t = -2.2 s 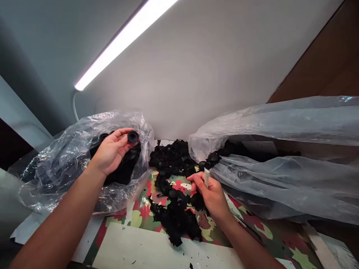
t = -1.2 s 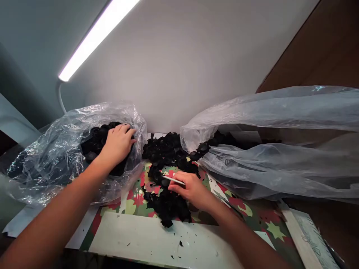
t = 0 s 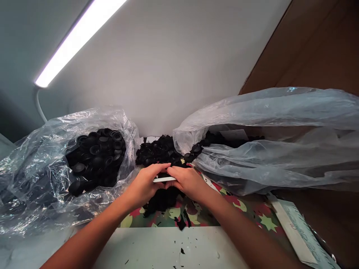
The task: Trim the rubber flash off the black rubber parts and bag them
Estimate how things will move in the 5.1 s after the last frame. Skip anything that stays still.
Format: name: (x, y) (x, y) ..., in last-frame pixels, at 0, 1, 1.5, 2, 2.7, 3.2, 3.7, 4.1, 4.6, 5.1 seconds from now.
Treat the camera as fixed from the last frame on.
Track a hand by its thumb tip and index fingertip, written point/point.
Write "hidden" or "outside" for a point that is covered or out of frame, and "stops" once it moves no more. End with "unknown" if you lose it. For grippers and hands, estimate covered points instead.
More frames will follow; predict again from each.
white flat trimming tool: (165, 179) (157, 197) (168, 194) (185, 172) (175, 181) (186, 162) (187, 167) (189, 162) (180, 180) (183, 175)
black ribbed rubber part: (164, 187) (159, 188) (160, 171) (165, 177) (162, 178) (164, 178) (163, 171) (157, 167) (165, 176) (164, 176)
left hand: (166, 184)/(173, 167) (167, 175)/(165, 179) (158, 168)/(163, 161) (172, 185)/(173, 168) (165, 177)/(168, 175) (172, 184)/(167, 174) (164, 173)/(163, 165) (156, 164)/(159, 165) (165, 171)/(163, 174) (170, 182)/(169, 170)
right hand: (163, 183)/(166, 179) (163, 183)/(166, 195) (164, 187)/(171, 193) (166, 180)/(169, 176) (174, 178)/(167, 180) (177, 171)/(178, 174) (175, 169)/(175, 170) (177, 169)/(178, 176) (169, 178)/(169, 184) (167, 179)/(168, 182)

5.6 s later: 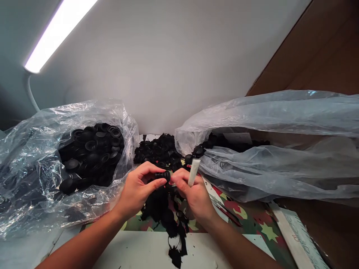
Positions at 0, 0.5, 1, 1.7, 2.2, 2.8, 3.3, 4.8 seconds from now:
white flat trimming tool: (194, 173) (208, 197) (204, 204) (201, 205) (195, 216) (199, 207) (191, 222) (208, 185)
black ribbed rubber part: (163, 176) (164, 181) (164, 183) (163, 184) (162, 184) (162, 184) (159, 185) (166, 184)
left hand: (167, 179)/(166, 174) (165, 181)/(166, 180) (163, 181)/(165, 180) (164, 184)/(167, 183) (163, 186)/(167, 185) (163, 185)/(167, 186) (162, 188)/(167, 187) (167, 186)/(167, 181)
right hand: (174, 175)/(172, 186) (177, 181)/(176, 182) (175, 187)/(175, 191) (173, 188)/(172, 194) (172, 188)/(170, 196) (172, 189)/(170, 195) (171, 188)/(168, 197) (181, 173)/(183, 180)

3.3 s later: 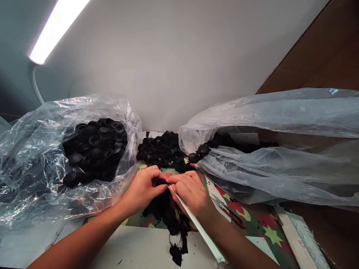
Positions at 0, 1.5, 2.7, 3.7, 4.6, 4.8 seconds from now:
white flat trimming tool: (194, 220) (212, 184) (204, 218) (210, 206) (217, 212) (213, 208)
black ribbed rubber part: (162, 182) (169, 181) (165, 179) (171, 175) (171, 178) (168, 179)
left hand: (164, 185)/(169, 184) (169, 183)/(170, 178) (167, 180)/(169, 179) (173, 186)/(173, 165) (173, 186)/(169, 167) (172, 184)/(171, 172)
right hand: (173, 185)/(170, 194) (184, 170)/(186, 177) (177, 186)/(173, 194) (175, 175)/(172, 185) (177, 177)/(174, 192) (178, 175)/(173, 191)

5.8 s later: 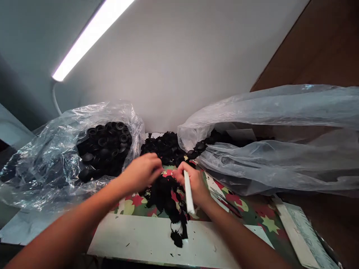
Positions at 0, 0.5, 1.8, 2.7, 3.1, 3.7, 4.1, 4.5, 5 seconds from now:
white flat trimming tool: (188, 191) (211, 176) (175, 171) (161, 199) (159, 205) (161, 214) (175, 185) (175, 178) (165, 190)
black ribbed rubber part: (170, 207) (171, 184) (164, 174) (161, 182) (161, 177) (158, 169) (161, 168) (161, 182) (162, 176)
left hand: (158, 166)/(156, 171) (176, 194)/(176, 180) (170, 174)/(171, 172) (166, 172)/(165, 176) (168, 165)/(165, 171) (158, 157)/(158, 161) (159, 165)/(165, 160) (161, 173)/(169, 180) (167, 181)/(172, 172)
right hand: (171, 169)/(179, 178) (192, 156)/(178, 158) (169, 173)/(173, 177) (170, 179)/(167, 187) (169, 180)/(168, 193) (161, 189)/(165, 202) (166, 178)/(168, 180) (164, 179)/(162, 181) (164, 179)/(169, 177)

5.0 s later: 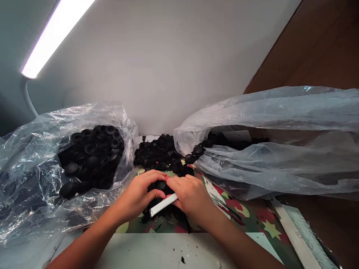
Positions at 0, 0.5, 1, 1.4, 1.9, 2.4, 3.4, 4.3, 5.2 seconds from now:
white flat trimming tool: (164, 203) (170, 211) (160, 227) (156, 246) (189, 185) (196, 183) (201, 214) (187, 221) (192, 180)
black ribbed rubber part: (160, 186) (159, 191) (160, 193) (152, 174) (162, 181) (165, 182) (159, 187) (161, 187) (164, 183)
left hand: (166, 193)/(171, 183) (164, 195)/(168, 189) (170, 185)/(166, 188) (154, 161)/(153, 165) (165, 183)/(164, 171) (163, 180)/(166, 174) (166, 187)/(167, 183) (167, 185)/(166, 182) (172, 190)/(167, 169)
right hand: (163, 190)/(167, 188) (164, 192)/(172, 200) (168, 193)/(169, 205) (154, 207)/(160, 218) (170, 179)/(169, 190) (171, 183)/(174, 197) (173, 192)/(171, 197) (174, 188)/(165, 192) (169, 181)/(174, 193)

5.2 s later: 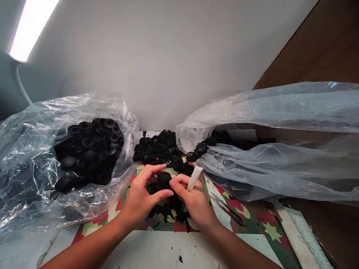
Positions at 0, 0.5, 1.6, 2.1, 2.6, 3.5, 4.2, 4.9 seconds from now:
white flat trimming tool: (194, 179) (198, 178) (204, 172) (204, 183) (215, 179) (196, 189) (186, 197) (190, 197)
black ribbed rubber part: (164, 181) (166, 182) (155, 178) hidden hidden hidden hidden hidden
left hand: (172, 189)/(167, 167) (170, 187)/(170, 175) (152, 171)/(165, 170) (96, 127)/(105, 120) (168, 191)/(172, 184) (160, 187)/(161, 178) (174, 199)/(175, 178) (167, 189)/(170, 182)
right hand: (170, 179)/(174, 191) (171, 182)/(175, 193) (191, 173)/(177, 189) (188, 181)/(175, 198) (212, 167)/(184, 179) (172, 181)/(169, 171) (162, 193)/(170, 193) (165, 191)/(176, 193)

